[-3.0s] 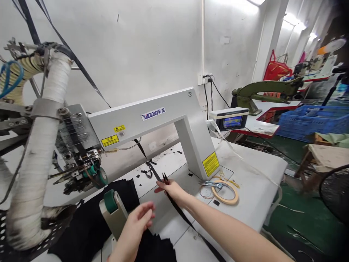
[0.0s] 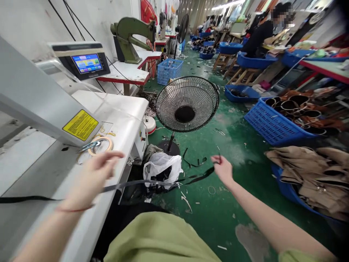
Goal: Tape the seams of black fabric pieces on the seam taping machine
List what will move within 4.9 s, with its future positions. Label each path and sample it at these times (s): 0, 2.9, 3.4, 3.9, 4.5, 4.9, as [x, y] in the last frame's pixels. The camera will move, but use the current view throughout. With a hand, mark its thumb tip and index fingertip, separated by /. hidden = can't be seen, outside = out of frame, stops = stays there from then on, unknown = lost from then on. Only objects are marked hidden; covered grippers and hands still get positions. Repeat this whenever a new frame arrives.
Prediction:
black seam tape strip: [158, 183] hidden outside hidden hidden hidden
red-handled thread snips: [219, 159] hidden [68, 204] [69, 209] outside hidden

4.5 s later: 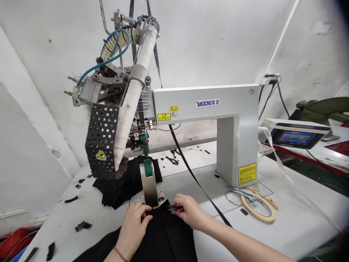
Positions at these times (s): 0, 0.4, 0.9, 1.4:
red-handled thread snips: [177, 208] [162, 164] [154, 156] [172, 165]
black fabric piece: [155, 237] [160, 224] [157, 213] [149, 193]
left hand: [152, 215]/[153, 211] [151, 203]/[151, 206] [150, 193]/[154, 193] [137, 171]/[135, 177]
right hand: [173, 211]/[173, 210] [154, 165]/[158, 161] [150, 156]/[155, 157] [164, 167]/[172, 174]

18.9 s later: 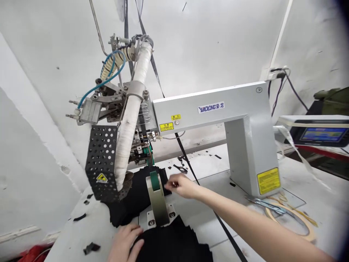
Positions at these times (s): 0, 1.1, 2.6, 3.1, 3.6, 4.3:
red-handled thread snips: [174, 184] [155, 168] [179, 170] [177, 167] [178, 179] [162, 167]
black fabric piece: [166, 245] [177, 250] [153, 199] [152, 196] [152, 204] [148, 211]
left hand: [141, 238]/[143, 230] [155, 237]/[157, 237] [140, 177]/[140, 178] unknown
right hand: [166, 187]/[169, 190] [154, 167]/[156, 162] [169, 170]/[171, 173] [166, 168]/[169, 170] [166, 177]/[166, 182] [150, 167]/[154, 168]

